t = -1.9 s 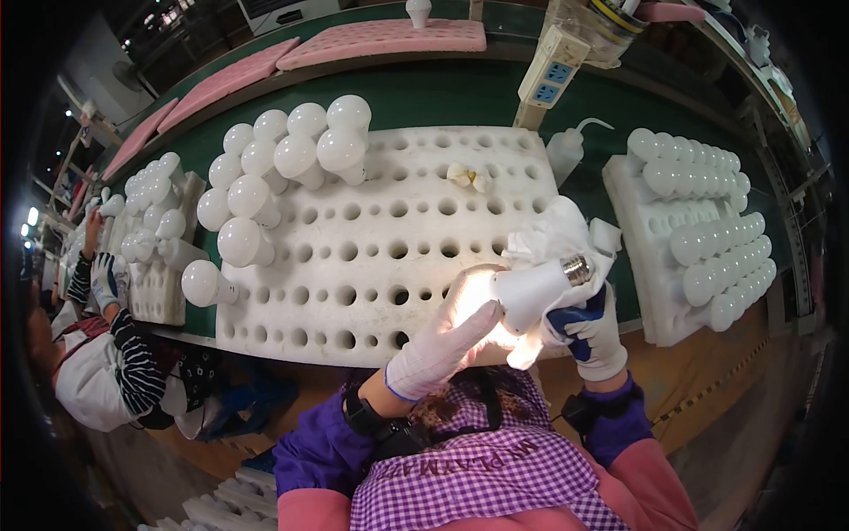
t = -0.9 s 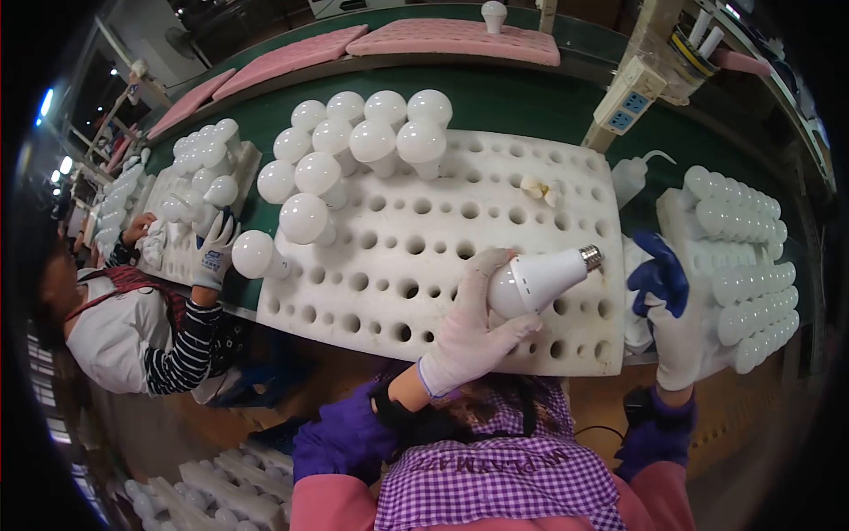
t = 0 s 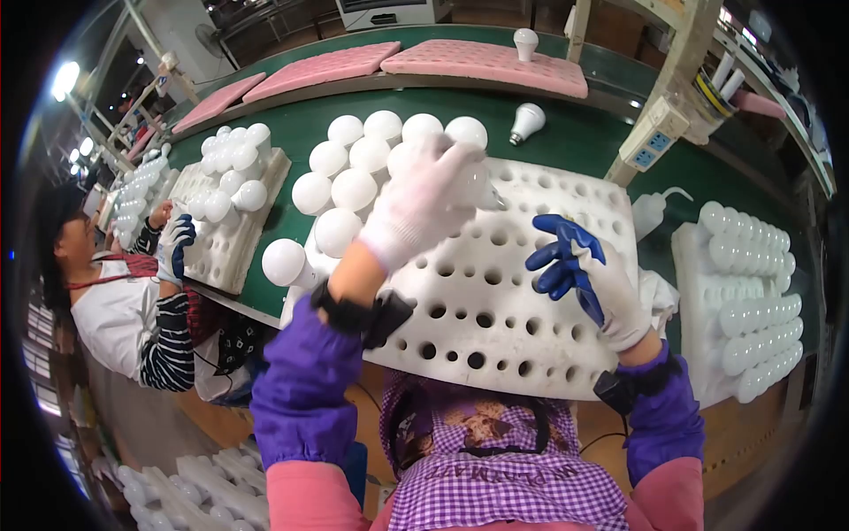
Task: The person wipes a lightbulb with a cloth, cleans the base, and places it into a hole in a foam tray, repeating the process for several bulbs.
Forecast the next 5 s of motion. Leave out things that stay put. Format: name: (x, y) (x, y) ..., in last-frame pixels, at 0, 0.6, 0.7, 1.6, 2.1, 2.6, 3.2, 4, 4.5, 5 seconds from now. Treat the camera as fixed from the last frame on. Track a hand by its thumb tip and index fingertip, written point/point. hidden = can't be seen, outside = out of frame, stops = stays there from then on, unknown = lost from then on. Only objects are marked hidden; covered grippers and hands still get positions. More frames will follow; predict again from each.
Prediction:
white LED bulb: (475, 189) (462, 309) (457, 312) (460, 325) (501, 187) (249, 175) stops
white LED bulb: (288, 264) (288, 264) (288, 264) (288, 264) (288, 264) (285, 275) (409, 324) (418, 335) (430, 330) (431, 313)
left hand: (466, 213)/(480, 163) (478, 345)/(441, 275) (477, 346)/(443, 278) (475, 363)/(454, 292) (415, 294)/(390, 260) (302, 280)/(267, 253) (427, 360)/(387, 290) (406, 356)/(412, 307) (447, 371)/(409, 298) (447, 350)/(419, 281)
right hand: (566, 236)/(541, 227) (524, 275)/(496, 274) (509, 290)/(495, 280) (498, 321)/(497, 296) (544, 186)/(535, 172) (440, 316)/(422, 285) (457, 297)/(442, 303) (449, 351)/(445, 302) (463, 333)/(459, 305) (470, 296)/(460, 286)

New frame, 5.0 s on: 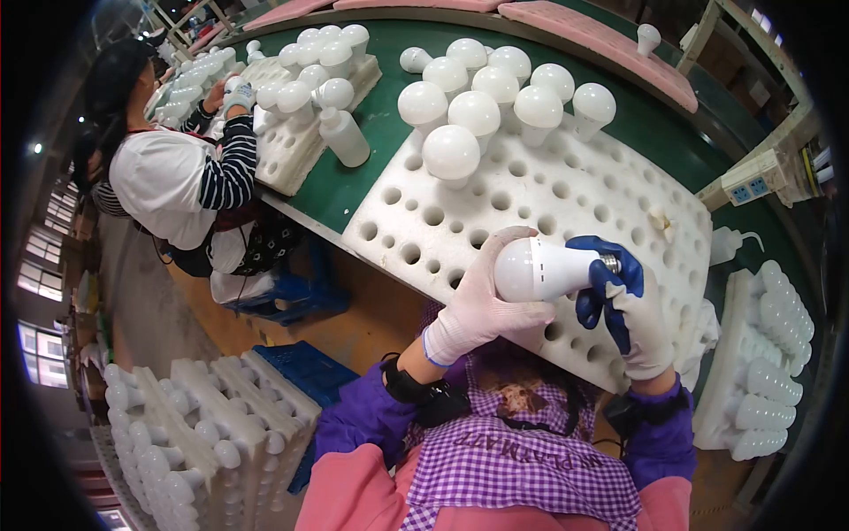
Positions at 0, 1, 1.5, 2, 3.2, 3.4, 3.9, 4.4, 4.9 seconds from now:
white LED bulb: (548, 269) (532, 275) (538, 276) (537, 282) (535, 277) (561, 246) (630, 110) stops
white LED bulb: (451, 155) (451, 155) (451, 155) (451, 155) (451, 155) (451, 155) (454, 158) (521, 261) (527, 273)
left hand: (552, 314)/(533, 231) (512, 263)/(516, 231) (528, 300)/(530, 239) (522, 299)/(528, 248) (543, 327)/(527, 240) (540, 306)/(510, 211) (491, 191)/(440, 125) (533, 302)/(508, 219) (485, 228)/(509, 233)
right hand: (596, 264)/(577, 250) (582, 266)/(562, 266) (596, 263)/(572, 263) (594, 265)/(579, 266) (577, 290)/(583, 245) (614, 244)/(609, 216) (608, 208)/(591, 183) (577, 256)/(556, 245) (550, 294)/(562, 256)

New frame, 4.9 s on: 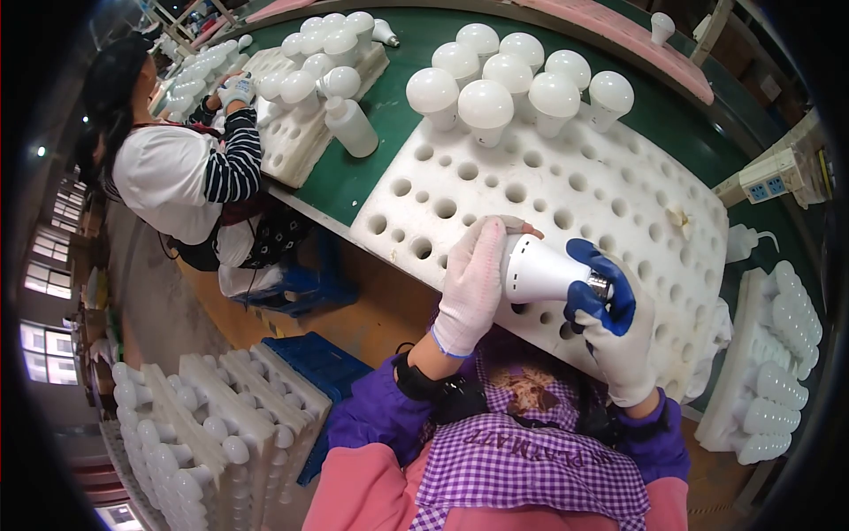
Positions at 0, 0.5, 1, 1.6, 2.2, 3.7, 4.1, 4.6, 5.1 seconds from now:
white LED bulb: (544, 271) (550, 276) (549, 289) (553, 289) (559, 279) hidden hidden hidden (563, 35)
white LED bulb: (486, 110) (486, 110) (486, 110) (486, 110) (486, 110) (535, 239) (536, 255) (544, 259) (549, 264)
left hand: (500, 223)/(525, 229) (549, 303)/(533, 235) (509, 278)/(541, 259) (533, 335)/(538, 254) (552, 331)/(540, 236) (548, 283)/(508, 198) (518, 278)/(515, 225) (545, 308)/(521, 218) (530, 299)/(529, 228)
right hand: (568, 295)/(580, 254) (580, 289)/(587, 258) (568, 319)/(585, 263) (586, 305)/(593, 255) (597, 287)/(596, 245) (594, 221)/(572, 224) (579, 268)/(582, 229) (580, 285)/(583, 232) (579, 290)/(583, 228)

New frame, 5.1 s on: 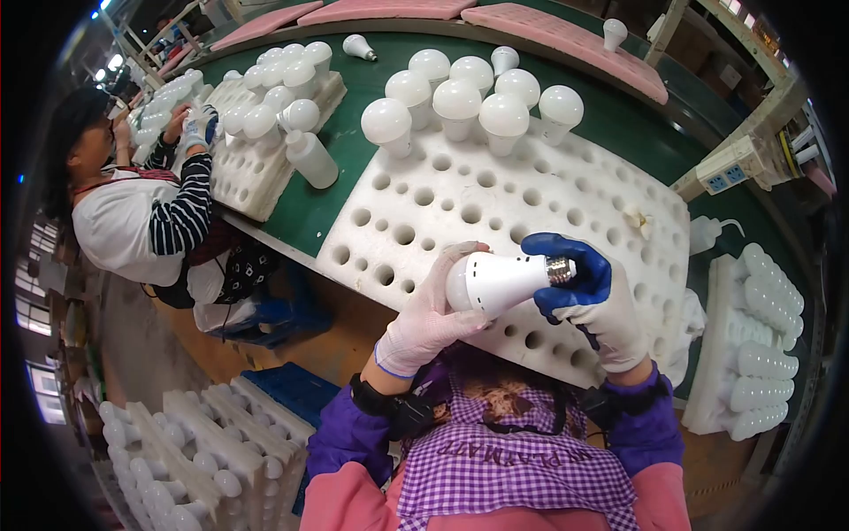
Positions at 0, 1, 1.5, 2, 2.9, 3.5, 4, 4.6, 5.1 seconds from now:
white LED bulb: (501, 281) (608, 125) (608, 125) hidden hidden hidden hidden hidden hidden
white LED bulb: (386, 125) (386, 125) (452, 212) (477, 270) (502, 291) (504, 283) (628, 130) (544, 58) (544, 58)
white LED bulb: (504, 119) (504, 119) (504, 119) (504, 119) (504, 119) (504, 119) (508, 118) (531, 230) (530, 275)
left hand: (488, 316)/(484, 248) (417, 163)/(368, 122) (462, 240)/(411, 175) (485, 303)/(464, 233) (505, 330)/(470, 248) (512, 322)/(485, 238) (518, 155)/(492, 95) (550, 261)/(497, 182) (530, 300)/(513, 246)
right hand: (535, 303)/(534, 244) (530, 208)/(522, 179) (529, 209)/(496, 200) (527, 272)/(516, 243) (540, 288)/(532, 253) (549, 283)/(539, 249) (633, 169)/(628, 140) (602, 228)/(567, 223) (568, 293)/(568, 246)

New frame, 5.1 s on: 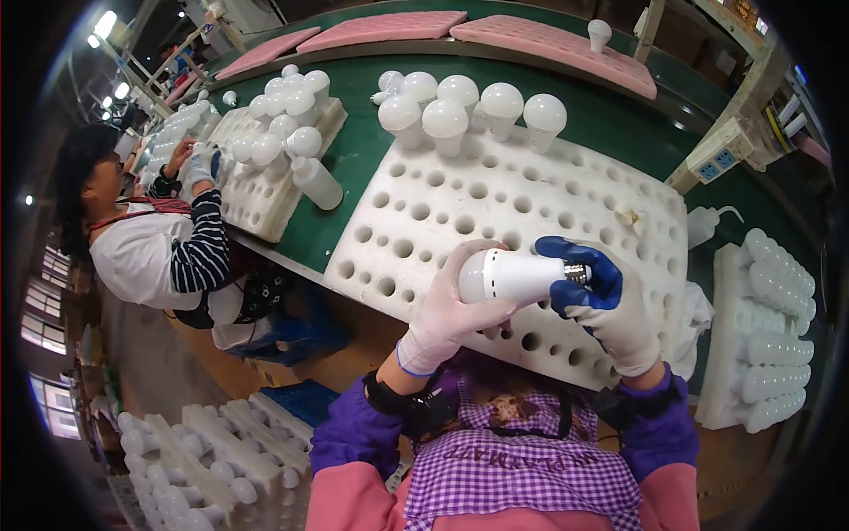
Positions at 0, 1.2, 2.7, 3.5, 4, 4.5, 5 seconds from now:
white LED bulb: (515, 277) (526, 277) (522, 265) (509, 272) (502, 274) (516, 282) (616, 305)
white cloth: (694, 319) (694, 319) (694, 319) (694, 319) (694, 319) (694, 319) (683, 341)
small yellowish-white wad: (629, 220) (629, 215) hidden (579, 221) (561, 228) (610, 195) (615, 193)
left hand: (514, 300)/(501, 252) (477, 263)/(512, 266) (488, 260)/(509, 263) (455, 260)/(508, 261) (452, 262)/(512, 264) (465, 266)/(525, 277) (579, 269)/(615, 297)
right hand: (551, 292)/(550, 248) (644, 213)/(652, 193) (533, 290)/(546, 259) (576, 243)/(587, 220) (551, 257)/(569, 234) (642, 216)/(657, 189) (685, 335)/(693, 318)

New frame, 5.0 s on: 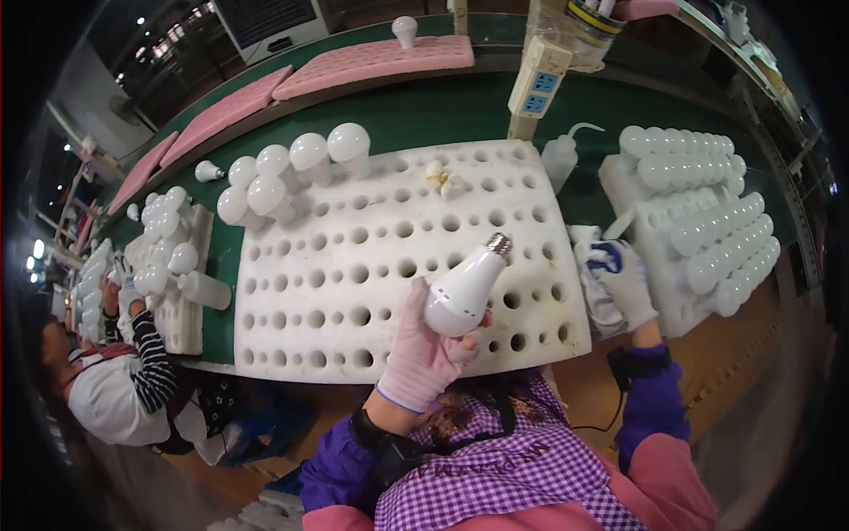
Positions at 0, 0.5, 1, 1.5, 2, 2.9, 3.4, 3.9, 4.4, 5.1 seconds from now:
white LED bulb: (464, 291) (514, 275) (516, 289) (496, 294) (456, 304) (464, 299) (474, 296) (473, 298) (468, 304) (456, 298)
white cloth: (594, 276) (549, 246) (541, 258) (529, 244) (482, 283) (486, 275) (486, 273) (488, 279) (486, 276) (481, 272)
left hand: (410, 275)/(471, 280) (517, 273)/(519, 257) (527, 304)/(506, 267) (474, 279)/(494, 268) (457, 312)/(451, 278) (473, 324)/(446, 284) (360, 217)/(323, 179) (326, 187)/(332, 205) (425, 287)/(477, 296) (448, 301)/(457, 284)
right hand: (593, 269)/(595, 249) (542, 274)/(556, 240) (547, 256)/(543, 240) (530, 269)/(530, 239) (472, 313)/(451, 283) (482, 314)/(479, 288) (481, 303)/(474, 282) (481, 310)/(475, 291) (494, 314)/(485, 292) (488, 305)/(481, 284)

